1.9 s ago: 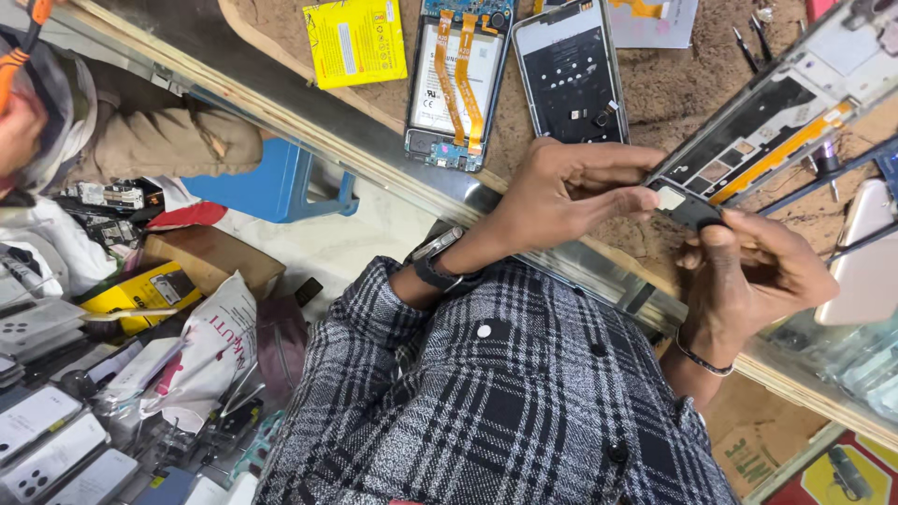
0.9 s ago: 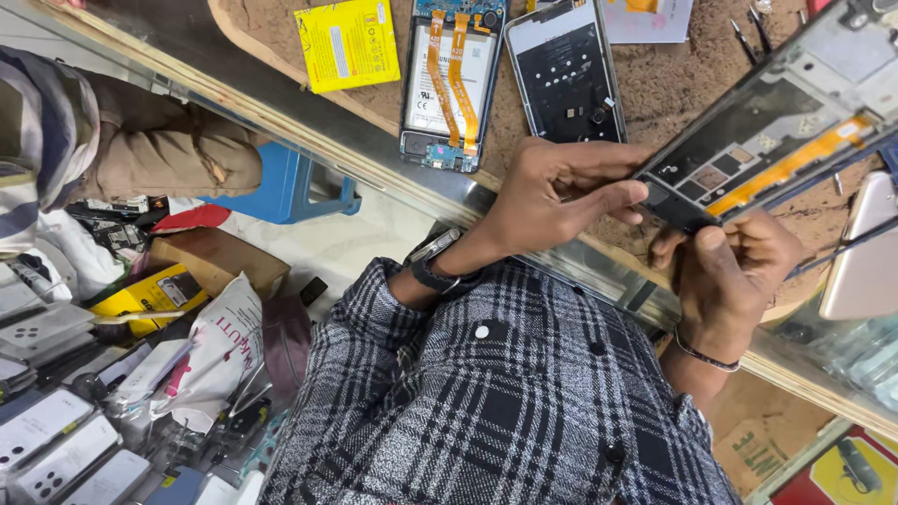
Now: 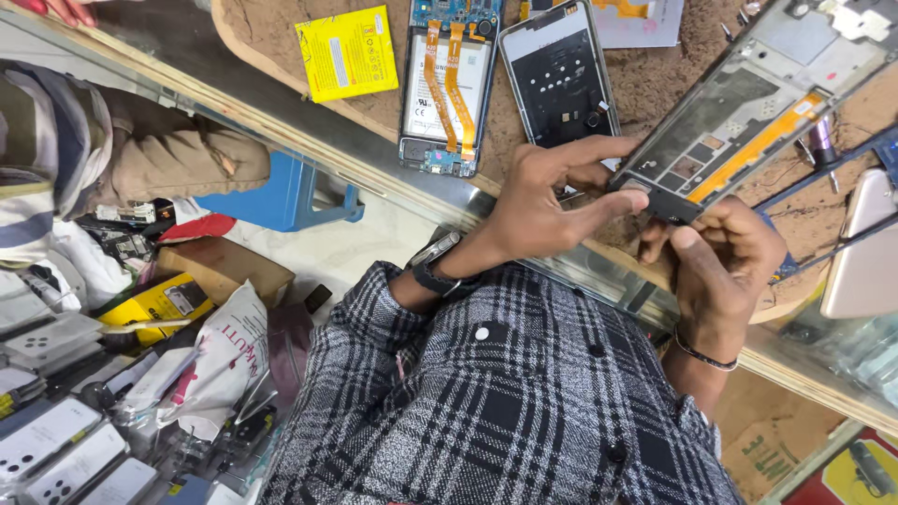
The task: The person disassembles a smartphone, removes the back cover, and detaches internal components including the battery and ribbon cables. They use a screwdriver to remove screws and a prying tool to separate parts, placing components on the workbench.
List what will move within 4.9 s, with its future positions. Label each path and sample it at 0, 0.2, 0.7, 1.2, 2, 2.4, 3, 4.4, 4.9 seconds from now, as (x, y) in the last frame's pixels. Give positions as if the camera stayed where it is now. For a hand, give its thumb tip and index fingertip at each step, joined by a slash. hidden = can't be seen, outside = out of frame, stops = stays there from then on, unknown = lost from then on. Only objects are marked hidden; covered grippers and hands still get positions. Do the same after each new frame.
grey phone chassis with orange ribbon cable: (744, 115) (741, 113) (755, 155) (813, 132) (723, 159) (727, 141) (743, 121) (708, 93) (708, 93)
silver and black phone panel holding screws: (558, 79) (558, 79) (558, 79) (558, 79) (558, 79) (558, 79) (558, 79) (540, 24) outside
black tweezers: (735, 25) (735, 25) (735, 25) (735, 25) (735, 25) (735, 25) (735, 25) outside (805, 61)
left hand: (637, 203)/(644, 139) (636, 199)/(639, 140) (635, 221)/(645, 183) (653, 218)/(655, 173) (607, 168)/(620, 163) (632, 275)/(624, 256) outside outside (534, 169)/(555, 127)
right hand: (685, 226)/(679, 219) (674, 215)/(672, 222) (677, 218)/(676, 231) (740, 213)/(732, 228) (649, 206)/(785, 153) (658, 194)/(811, 139) (691, 185)/(825, 138) (822, 108)/(846, 71) (803, 103)/(808, 60)

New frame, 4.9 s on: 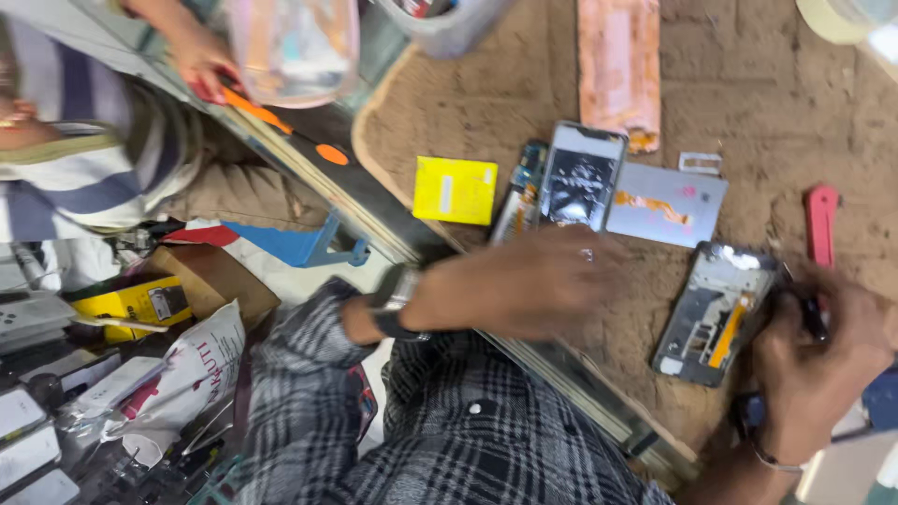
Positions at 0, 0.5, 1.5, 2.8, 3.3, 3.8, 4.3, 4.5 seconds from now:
grey phone chassis with orange ribbon cable: (716, 314) (716, 314) (709, 328) (702, 386) (702, 386) (702, 386) (709, 400) (698, 391)
silver and black phone panel holding screws: (578, 189) (626, 233) stops
purple and black screwdriver: (823, 329) (823, 329) (835, 292) (856, 301) outside outside outside outside
black tweezers: (807, 309) (823, 340) (796, 267) (822, 349) stops
left hand: (593, 318)/(616, 292) (557, 239)/(566, 216) (681, 276)/(765, 246) (561, 385)/(578, 350) (643, 360)/(727, 333) (665, 361)/(748, 326) (624, 392)/(733, 362) (611, 390)/(747, 390)
right hand: (799, 317)/(803, 288) (825, 327)/(827, 314) (794, 317)/(805, 289) unknown

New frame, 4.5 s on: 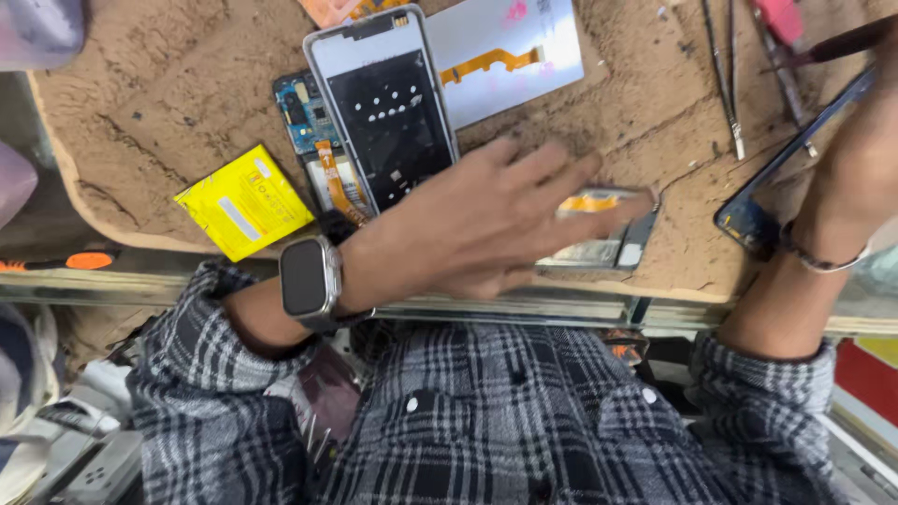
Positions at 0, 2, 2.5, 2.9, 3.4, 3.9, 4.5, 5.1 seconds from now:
grey phone chassis with orange ribbon cable: (596, 229) (614, 250) (591, 223) stops
silver and black phone panel holding screws: (383, 112) (383, 112) (372, 145) (376, 113) (385, 127) (393, 130) (397, 120) (392, 120)
purple and black screwdriver: (842, 46) hidden hidden hidden hidden (551, 98) (403, 79) (441, 47)
left hand: (527, 271)/(640, 199) (592, 267)/(665, 278) (390, 78)/outside (324, 30)/outside (324, 26)/outside (339, 35)/outside (353, 9)/outside (369, 10)/outside

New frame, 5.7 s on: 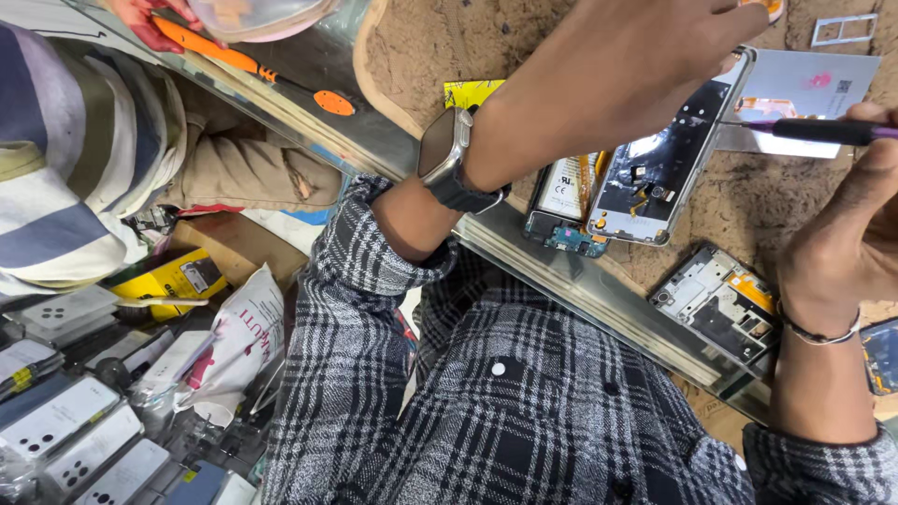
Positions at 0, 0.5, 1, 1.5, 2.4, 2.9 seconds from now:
silver and black phone panel holding screws: (671, 147) (667, 155) (663, 163) (658, 170) (673, 133) (673, 133)
purple and black screwdriver: (825, 130) (823, 126) (822, 140) (860, 212) (873, 394) (866, 384)
right hand: (881, 151)/(866, 128) (895, 156)/(849, 135) (879, 165)/(859, 130) outside outside outside/(894, 401)

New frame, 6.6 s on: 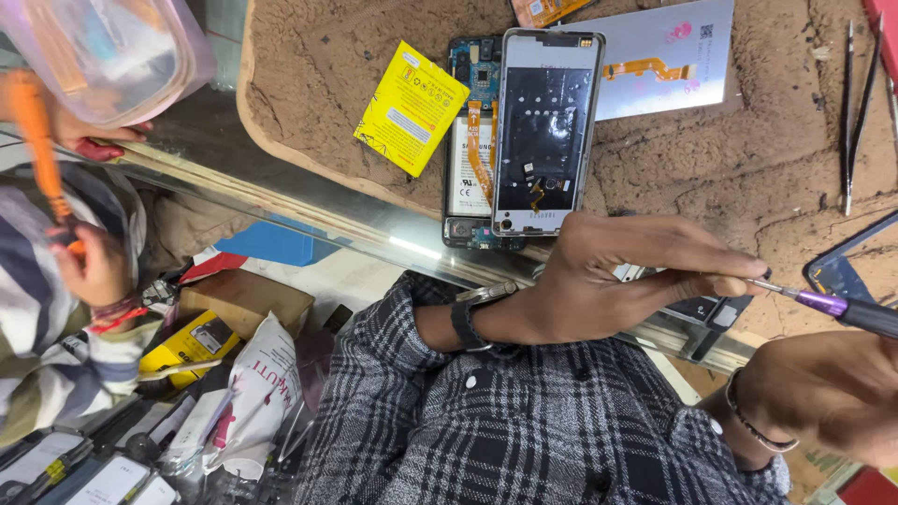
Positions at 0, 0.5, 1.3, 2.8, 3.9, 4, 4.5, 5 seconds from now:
grey phone chassis with orange ribbon cable: (681, 297) (676, 300) (711, 271) (709, 272) (723, 279) (733, 270) (735, 238) (739, 230)
purple and black screwdriver: (850, 311) (854, 298) (875, 341) (857, 305) (896, 285) outside outside outside
left hand: (719, 302)/(738, 278) (716, 300)/(737, 272) (661, 312)/(683, 274) (634, 281)/(677, 235) (637, 296)/(715, 232) (648, 291)/(727, 229) (645, 261)/(721, 170) (647, 265)/(713, 191)
right hand: (891, 394)/outside outside/(890, 325) outside (881, 308)/outside (843, 269)/outside (865, 261)/outside (885, 191)/outside (853, 213)/outside

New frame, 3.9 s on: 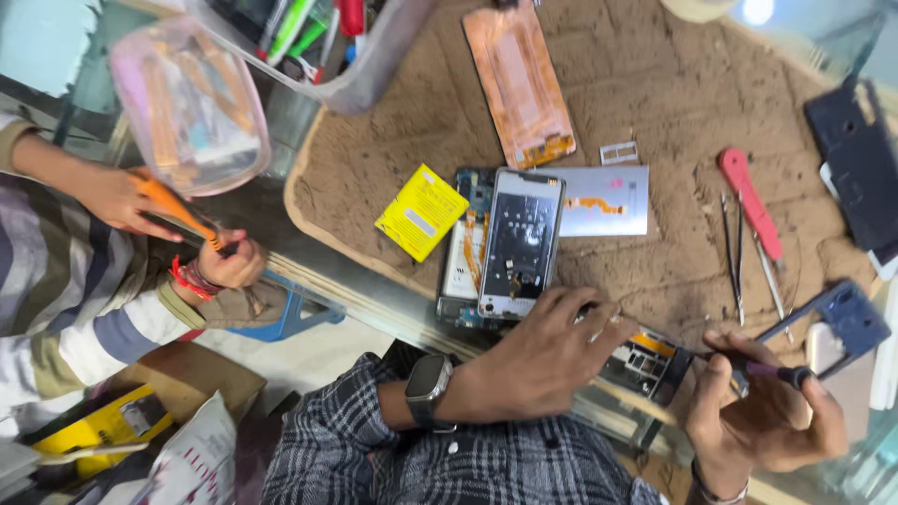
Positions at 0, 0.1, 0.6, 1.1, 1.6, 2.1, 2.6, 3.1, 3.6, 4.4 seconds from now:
grey phone chassis with orange ribbon cable: (638, 358) (644, 349) (642, 322) (645, 317) (630, 320) (629, 321) (632, 318) (636, 319) stops
purple and black screwdriver: (751, 368) (756, 359) (767, 308) (756, 314) (737, 315) (726, 329) (739, 321) (740, 323) (739, 324) (768, 311)
left hand: (577, 370)/(630, 319) (585, 365)/(637, 314) (581, 337)/(628, 269) (583, 342)/(625, 285) (557, 333)/(606, 302) (559, 352)/(626, 308) (562, 354)/(620, 310) (559, 353)/(613, 310) (561, 358)/(609, 317) (561, 363)/(609, 318)
right hand: (719, 357)/(800, 379) (730, 349)/(820, 371) (732, 298)/(840, 306) (717, 313)/(809, 320) (705, 315)/(800, 326) (687, 328)/(779, 345) (695, 319)/(793, 332) (697, 319)/(797, 336) (699, 310)/(802, 325) (728, 310)/(823, 313)

